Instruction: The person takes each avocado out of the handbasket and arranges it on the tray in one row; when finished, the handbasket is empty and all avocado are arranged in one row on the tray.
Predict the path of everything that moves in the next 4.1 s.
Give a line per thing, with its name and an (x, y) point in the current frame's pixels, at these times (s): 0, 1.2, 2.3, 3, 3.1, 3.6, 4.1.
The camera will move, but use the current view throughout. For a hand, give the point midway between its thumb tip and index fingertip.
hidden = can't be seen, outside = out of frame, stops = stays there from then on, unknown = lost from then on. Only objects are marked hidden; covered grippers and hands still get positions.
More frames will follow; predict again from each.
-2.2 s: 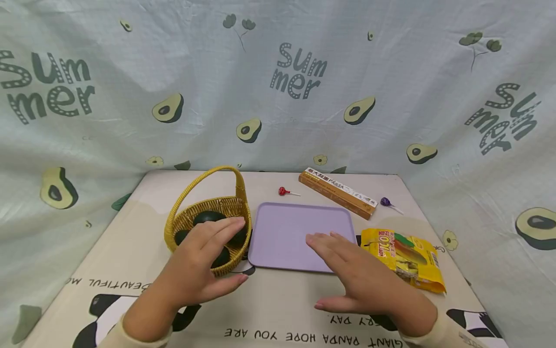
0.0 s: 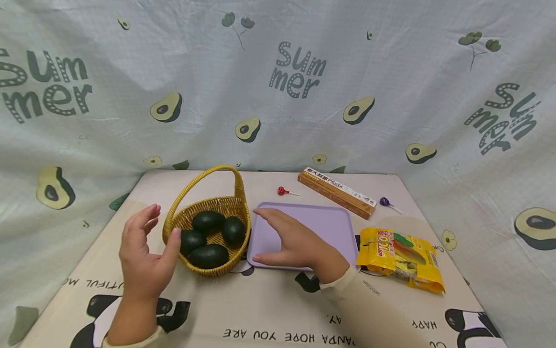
dark green avocado: (233, 230) (233, 230) (233, 230) (217, 228) stops
left hand: (164, 217) (171, 229) (169, 239) stops
right hand: (250, 233) (218, 222) (209, 232) stops

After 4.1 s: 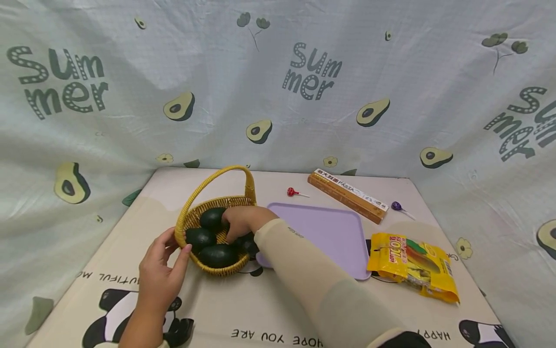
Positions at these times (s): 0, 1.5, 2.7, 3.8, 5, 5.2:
dark green avocado: (229, 228) (241, 219) (267, 211) (272, 222) (270, 228) (270, 227)
right hand: (221, 235) (227, 223) (255, 212) (263, 220) stops

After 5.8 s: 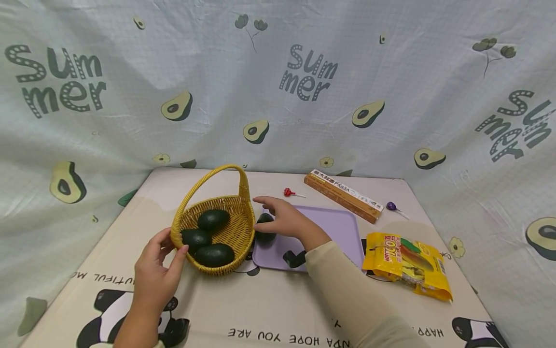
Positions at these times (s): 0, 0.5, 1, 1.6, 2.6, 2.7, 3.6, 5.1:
dark green avocado: (214, 255) (214, 255) (214, 255) (214, 255) (215, 255) (214, 255) (219, 253) (219, 225)
right hand: (249, 213) (236, 211) (223, 222) (215, 233) (207, 253) (207, 253) (211, 253) (209, 231)

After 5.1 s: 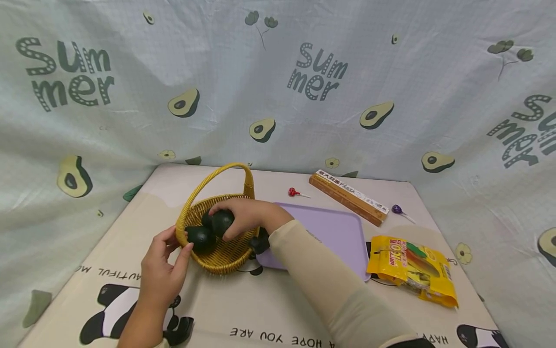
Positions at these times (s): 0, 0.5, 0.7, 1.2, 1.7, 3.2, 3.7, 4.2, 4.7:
dark green avocado: (223, 223) (229, 221) (233, 217) (245, 214) (263, 210) (288, 219) (292, 224) (293, 229) (293, 231)
right hand: (213, 229) (218, 224) (220, 219) (233, 217) (252, 211) (279, 217) (283, 222) (285, 227) (284, 229)

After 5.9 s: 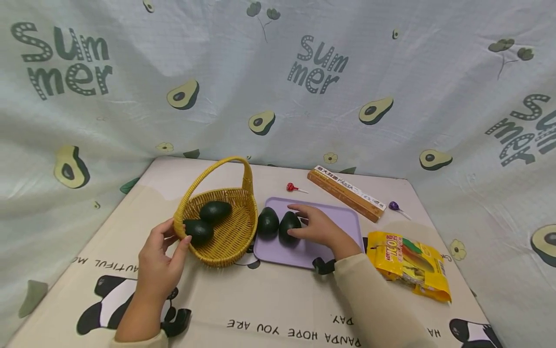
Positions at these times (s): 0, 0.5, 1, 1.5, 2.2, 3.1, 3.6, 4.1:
dark green avocado: (290, 228) (280, 221) stops
right hand: (284, 219) (276, 211) (259, 205) (248, 202) (237, 199) (223, 201) (219, 203) (211, 201)

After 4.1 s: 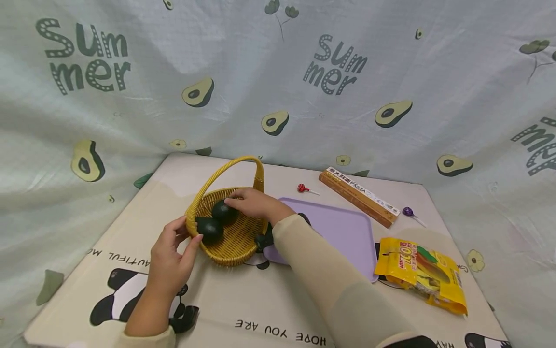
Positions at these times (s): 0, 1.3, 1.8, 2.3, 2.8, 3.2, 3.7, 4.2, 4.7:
dark green avocado: (226, 212) (230, 212) (232, 213) (232, 212) (234, 209) (238, 202) (241, 199) (248, 199) (261, 201)
right hand: (222, 200) (220, 220) (222, 217) (222, 217) (221, 211) (226, 206) (229, 203) (235, 202) (249, 202)

